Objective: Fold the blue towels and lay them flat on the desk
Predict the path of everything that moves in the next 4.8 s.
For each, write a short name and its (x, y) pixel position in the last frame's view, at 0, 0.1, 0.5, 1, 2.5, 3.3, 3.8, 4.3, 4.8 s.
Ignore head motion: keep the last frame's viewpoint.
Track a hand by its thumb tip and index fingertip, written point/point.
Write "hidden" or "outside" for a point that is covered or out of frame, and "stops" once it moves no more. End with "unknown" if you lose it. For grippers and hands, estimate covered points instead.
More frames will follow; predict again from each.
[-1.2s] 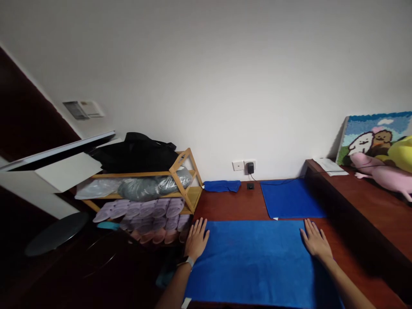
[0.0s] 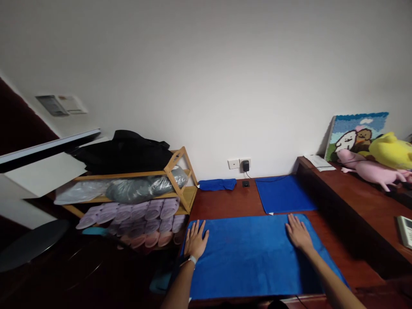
light blue towel: (251, 255) (251, 255) (251, 255) (251, 255) (251, 255) (251, 255) (251, 255) (252, 254) (242, 261)
left hand: (206, 231)/(204, 221) (206, 231)/(204, 221) (203, 263)/(203, 247) (202, 273)/(201, 256) (197, 236)/(194, 227) (213, 232)/(210, 224) (341, 283)/(344, 276) (333, 287)/(335, 283) (277, 287)/(276, 285)
right hand: (287, 226)/(289, 217) (298, 224)/(300, 216) (260, 241)/(259, 227) (269, 253)/(270, 237) (280, 226)/(280, 216) (304, 220)/(302, 212) (307, 216)/(303, 211) (303, 212)/(302, 214) (270, 200)/(267, 203)

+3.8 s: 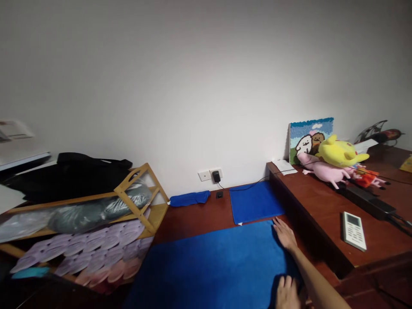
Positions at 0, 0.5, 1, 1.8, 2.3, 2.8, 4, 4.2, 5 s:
light blue towel: (219, 269) (217, 275) (202, 283) (174, 300) (173, 302) (160, 308) outside outside (200, 290)
left hand: (305, 296)/(309, 287) (297, 301)/(300, 296) outside outside outside outside outside outside (181, 255)/(186, 251)
right hand: (275, 225)/(273, 219) (272, 221)/(272, 223) (234, 213)/(233, 216) (153, 257)/(153, 255) (152, 257)/(150, 257) (160, 243)/(164, 241) (224, 305)/(232, 282) outside/(240, 296) (221, 252)/(221, 246)

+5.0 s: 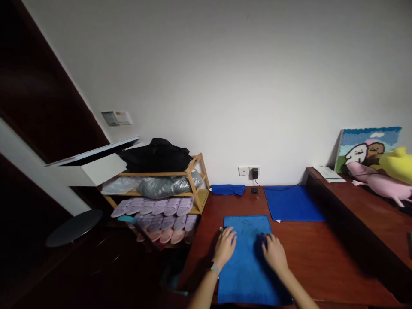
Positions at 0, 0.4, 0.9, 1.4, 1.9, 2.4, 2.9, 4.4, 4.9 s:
light blue towel: (248, 257) (246, 249) (248, 254) (246, 251) stops
left hand: (233, 227)/(235, 225) (237, 248)/(235, 236) (242, 256)/(242, 242) (245, 263)/(243, 246) (258, 241)/(258, 229) (234, 232)/(233, 221) (233, 229)/(231, 219) (263, 230)/(262, 220) (242, 229)/(236, 218)
right hand: (265, 233)/(263, 229) (255, 249)/(256, 235) (265, 251)/(269, 238) (266, 235)/(269, 225) (268, 234)/(270, 224) (268, 234)/(271, 224) (267, 233)/(270, 223) stops

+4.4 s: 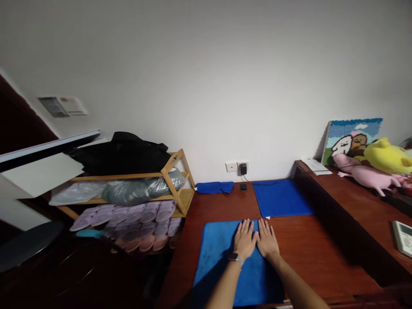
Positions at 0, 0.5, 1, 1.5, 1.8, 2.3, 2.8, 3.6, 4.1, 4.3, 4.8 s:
left hand: (254, 234)/(251, 222) (230, 235)/(224, 221) (218, 231)/(213, 221) (259, 256)/(257, 240) (217, 264)/(212, 248) (213, 262)/(208, 247) (250, 266)/(248, 247) (208, 280)/(202, 261) (237, 282)/(234, 260) (262, 283)/(261, 262) (209, 298)/(205, 275)
right hand: (257, 234)/(259, 222) (256, 233)/(259, 221) (258, 239)/(261, 227) (259, 250)/(261, 236) (259, 248)/(263, 235) (259, 260)/(261, 244) (260, 268)/(262, 250) (262, 272)/(264, 254) (262, 280)/(263, 261) stops

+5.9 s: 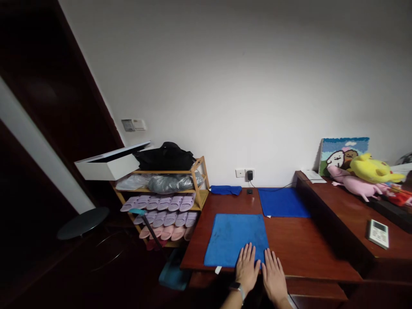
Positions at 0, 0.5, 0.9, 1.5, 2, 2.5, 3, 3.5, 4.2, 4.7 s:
left hand: (257, 261)/(255, 245) (220, 264)/(217, 249) (220, 265)/(216, 249) (239, 256)/(237, 240) (239, 246)/(237, 234) (221, 244)/(219, 232) (221, 244)/(219, 232) (240, 240)/(238, 227) (224, 239)/(221, 228) (223, 240)/(220, 230)
right hand: (261, 265)/(262, 253) (262, 265)/(265, 252) (263, 256)/(265, 244) (261, 251)/(263, 240) (261, 252)/(263, 241) (262, 246)/(264, 236) (260, 241)/(262, 231) (260, 240)/(261, 231) unknown

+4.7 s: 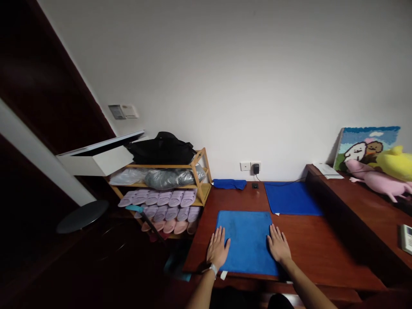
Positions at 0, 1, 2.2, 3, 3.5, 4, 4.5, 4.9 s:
dark blue square folded towel: (292, 198) (292, 198) (292, 198) (292, 198) (292, 198) (292, 198) (291, 198) (292, 207)
left hand: (229, 240)/(225, 228) (235, 233)/(230, 223) (264, 231)/(260, 219) (230, 226)/(225, 216) (246, 221)/(243, 210) (230, 221)/(226, 212) (221, 226)/(218, 215) (211, 227)/(208, 217)
right hand: (268, 237)/(271, 227) (268, 236)/(269, 226) (267, 231)/(267, 221) (263, 221)/(266, 212) (263, 220)/(266, 212) (264, 220)/(266, 211) (277, 214)/(275, 206) (278, 229)/(279, 219)

